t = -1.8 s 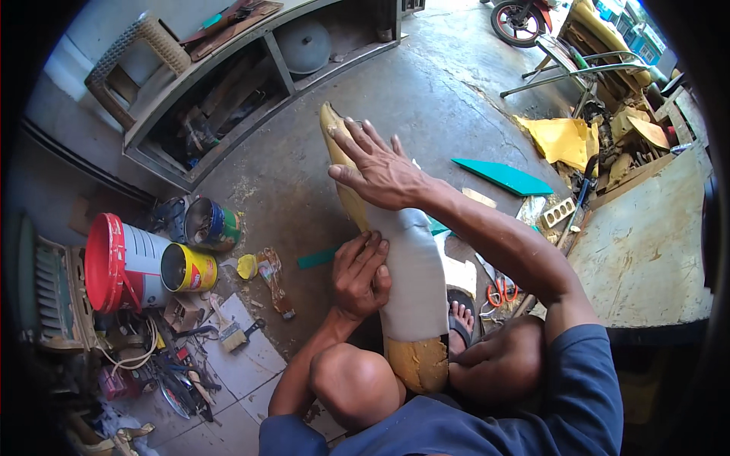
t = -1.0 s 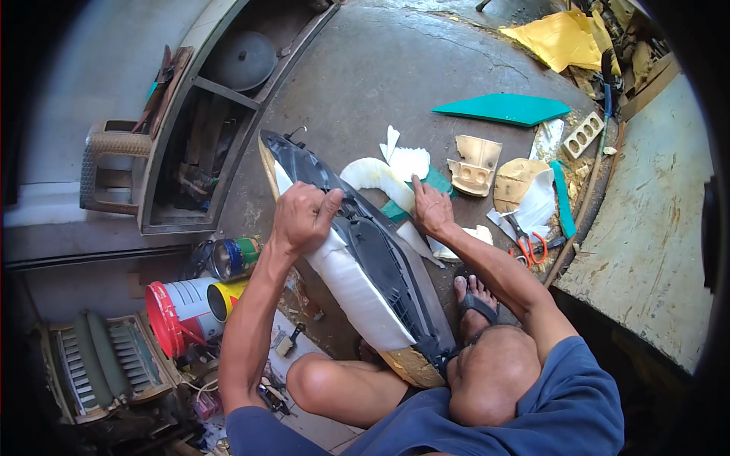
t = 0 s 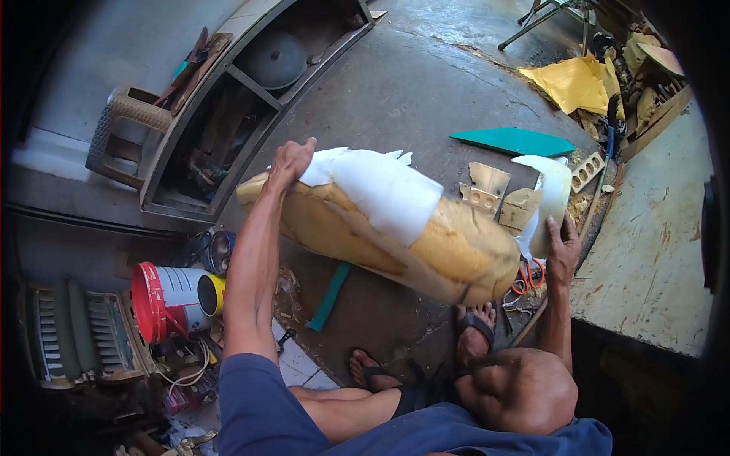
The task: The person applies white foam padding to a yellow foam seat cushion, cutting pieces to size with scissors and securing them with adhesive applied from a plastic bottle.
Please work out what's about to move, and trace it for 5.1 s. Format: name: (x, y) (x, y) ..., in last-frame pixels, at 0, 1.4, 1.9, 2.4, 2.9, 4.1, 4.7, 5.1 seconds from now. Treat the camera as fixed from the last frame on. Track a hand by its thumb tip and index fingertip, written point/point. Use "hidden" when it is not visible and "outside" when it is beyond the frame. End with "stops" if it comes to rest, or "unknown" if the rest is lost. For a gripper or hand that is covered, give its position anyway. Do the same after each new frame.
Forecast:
yellow foam seat cushion: (382, 228) (347, 273) (356, 274) (370, 274) (381, 276) (384, 280) (393, 276) (393, 276)
large curved white foam piece: (552, 188) (476, 151) (418, 195) (447, 217) (442, 229) (440, 233) (443, 188) (447, 200)
left hand: (314, 136)/(299, 152) (279, 307)/(271, 288) (287, 323)/(282, 275) (327, 314)/(306, 283) (347, 296)/(340, 243) (413, 213)/(406, 192) (414, 212)/(409, 195) (407, 216)/(394, 214)
right hand: (552, 218)/(552, 207) (507, 238)/(503, 209) (458, 231)/(471, 206) (467, 229)/(469, 198) (447, 265)/(447, 234) (456, 292)/(441, 259) (471, 200)/(470, 194) (472, 206)/(473, 198)

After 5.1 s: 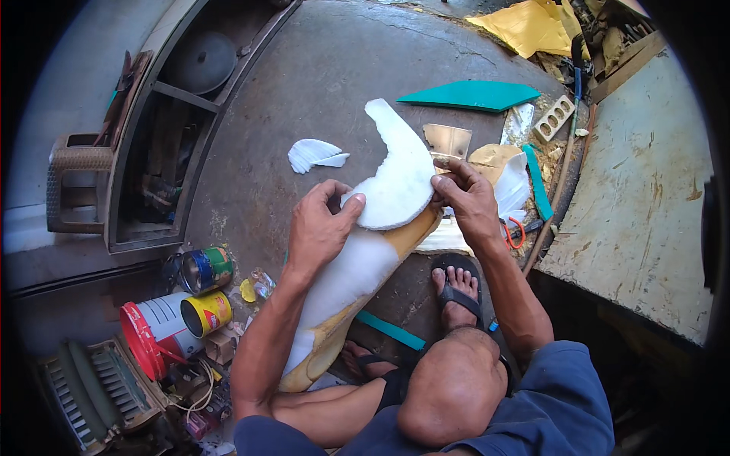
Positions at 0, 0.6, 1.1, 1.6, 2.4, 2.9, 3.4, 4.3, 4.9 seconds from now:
yellow foam seat cushion: (356, 274) (356, 274) (356, 274) (356, 274) (355, 261) (352, 264) (348, 261) (370, 279) (364, 292)
large curved white foam piece: (399, 182) (403, 183) (409, 188) (409, 187) (394, 204) (395, 187) (400, 183) (447, 233) (431, 267)
orange-handled scissors: (513, 233) (513, 233) (513, 233) (513, 233) (513, 233) (513, 233) (513, 233) (502, 236) (511, 301)
left hand: (362, 201)/(349, 200) (351, 202)/(346, 193) (355, 206)/(352, 196) (355, 209)/(357, 197) (390, 213)/(355, 205) (390, 217)/(354, 206) (386, 218)/(352, 201) (424, 270)/(392, 230) (393, 308)/(378, 250)
right hand: (435, 177)/(436, 165) (436, 183)/(440, 169) (444, 192)/(446, 175) (445, 193)/(447, 182) (374, 178)/(382, 181) (376, 162)/(372, 153) (408, 142)/(427, 132) (498, 246)/(512, 232) (499, 315)/(507, 278)

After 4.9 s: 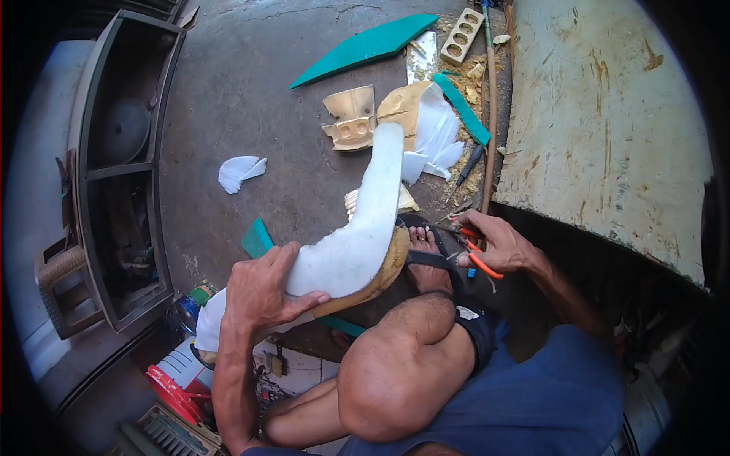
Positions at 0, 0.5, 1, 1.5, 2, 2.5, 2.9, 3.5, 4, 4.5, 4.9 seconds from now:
yellow foam seat cushion: (302, 291) (307, 303) (314, 316) (304, 321) (298, 317) (297, 311) (266, 317) (258, 323) (256, 295) (263, 268) (266, 259)
large curved white foam piece: (356, 245) (357, 271) (365, 296) (349, 311) (344, 309) (351, 281) (344, 236) (336, 204) (304, 170) (229, 154) hidden
orange-handled scissors: (471, 246) (451, 239) (458, 249) (449, 251) (452, 214) (451, 218) stops
long tapered teal foam strip: (260, 242) (260, 242) (260, 242) (260, 242) (260, 242) (260, 242) (260, 242) (260, 242) (260, 242) (260, 242) (370, 272)
left hand: (330, 298)/(297, 248) (341, 313)/(305, 267) (344, 333)/(312, 287) (333, 345)/(301, 301) (331, 337)/(301, 296) (342, 296)/(305, 267) (305, 255)/(264, 232) (215, 340)/(231, 344) (206, 323)/(223, 332) (192, 311)/(208, 314) (211, 299)/(225, 297)
right hand: (458, 267)/(459, 222) (451, 261)/(447, 227) (465, 280)/(447, 232) (450, 273)/(430, 237) (442, 238)/(444, 203) (354, 225)/(355, 204) (305, 207)/(326, 201) (268, 214)/(311, 211) (237, 201)/(263, 187) (296, 278)/(295, 260) (329, 279)/(310, 263)

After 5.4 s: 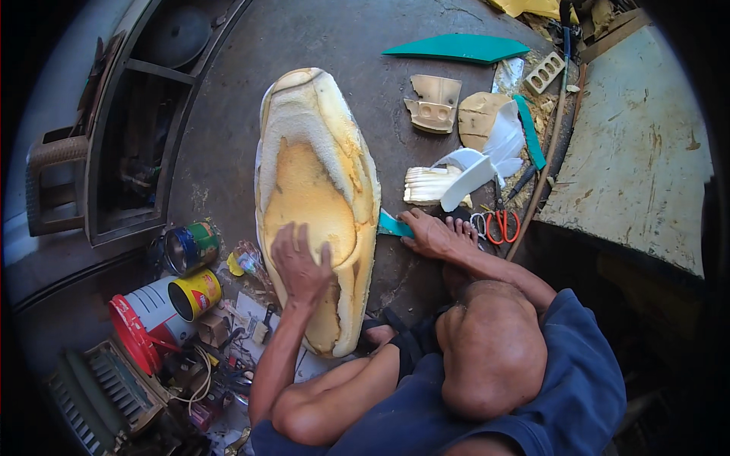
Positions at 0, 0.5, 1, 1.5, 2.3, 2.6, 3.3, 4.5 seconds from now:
yellow foam seat cushion: (316, 207) (292, 209) (266, 203) (305, 192) (309, 182) (309, 181) (309, 179) (304, 183)
long tapered teal foam strip: (396, 227) (380, 211) (495, 95) (499, 89) stops
oblong white foam offcut: (468, 184) (468, 184) (468, 184) (446, 168) (368, 180) (365, 179) (356, 164) hidden
small triangular white foam scrap: (387, 214) (370, 198) (490, 132) (503, 107) stops
left hand: (327, 246)/(303, 225) (341, 288)/(350, 246) (316, 236)/(287, 189) (366, 181)/(343, 133) (346, 208)/(331, 183) stops
right hand: (404, 240)/(403, 217) (396, 228)/(392, 211) (492, 133)/(491, 105) (451, 163)/(458, 158) (370, 165)/(363, 171) (369, 164)/(365, 170) (363, 159)/(361, 179) (348, 152)/(349, 134)

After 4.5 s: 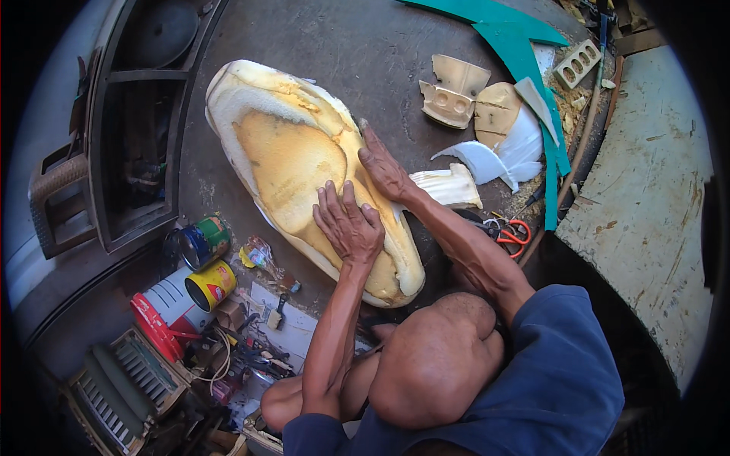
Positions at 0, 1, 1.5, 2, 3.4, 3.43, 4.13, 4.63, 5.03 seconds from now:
yellow foam seat cushion: (314, 182) (283, 229) (286, 240) (288, 233) (271, 250) (271, 250) (291, 241) (290, 250) (267, 231)
orange-handled scissors: (506, 235) (506, 235) (501, 241) (507, 242) (378, 259) (380, 260) (380, 225) (500, 222) (500, 225)
long tapered teal foam strip: (536, 91) (536, 91) (536, 91) (536, 91) (536, 91) (536, 91) (536, 91) (536, 91) (541, 57)
oblong white foam offcut: hidden (303, 209) (328, 235) (310, 227) (308, 246) (309, 246) (313, 246) (308, 254) (298, 251)
small triangular white foam scrap: (536, 106) (536, 106) (536, 106) (536, 106) (536, 106) (536, 106) (536, 106) (536, 106) (542, 73)
left hand: (363, 207)/(346, 182) (300, 219)/(276, 187) (299, 209)/(281, 188) (366, 233)/(330, 204) (369, 259)/(323, 259) (369, 259)/(323, 259) (361, 260)/(323, 260) (341, 225)/(331, 232) (338, 235)/(327, 238)
right hand: (360, 149)/(363, 124) (323, 210)/(350, 195) (502, 204)/(506, 187) (513, 242)/(516, 218) (389, 259)/(399, 223) (387, 260)/(398, 224) (369, 224)/(396, 219) (500, 181)/(515, 182) (531, 73)/(543, 53)

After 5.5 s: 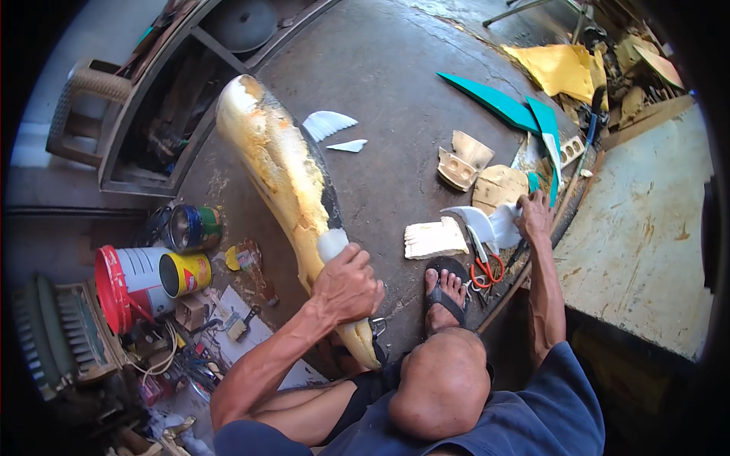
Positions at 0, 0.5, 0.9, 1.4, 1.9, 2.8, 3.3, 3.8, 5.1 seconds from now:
yellow foam seat cushion: (299, 211) (304, 217) (299, 211) (280, 229) (291, 219) (300, 220) (314, 227) (314, 227) (261, 243)
long tapered teal foam strip: (550, 142) (550, 142) (550, 142) (542, 130) (567, 154) (528, 146) stops
wide teal foam wedge: (493, 100) (493, 100) (493, 100) (493, 100) (493, 100) (408, 59) (316, 139) (314, 141) (393, 208)
oblong white foam offcut: (334, 247) (352, 270) (344, 274) (315, 324) (339, 316) (360, 305) (390, 286) (392, 283) hidden
crumpled thin white foam sheet: (506, 225) (496, 203) (503, 254) stops
rounded tan foam piece: (498, 188) (489, 175) (494, 181) stops
left hand: (378, 285)/(361, 283) (390, 309)/(374, 302) (388, 311)/(370, 309) (370, 341)/(354, 351) (387, 340)/(380, 343) (401, 337)/(391, 338) (427, 331)/(424, 317) (428, 325)/(432, 304) (363, 326)/(346, 306)
right hand: (522, 215)/(520, 204) (525, 188)/(526, 180) (517, 189)/(530, 171) (535, 131)/(546, 119) (566, 112)/(574, 108) (440, 65)/(428, 65) (340, 117)/(343, 122) (336, 123)/(346, 119) (358, 142)/(394, 134)

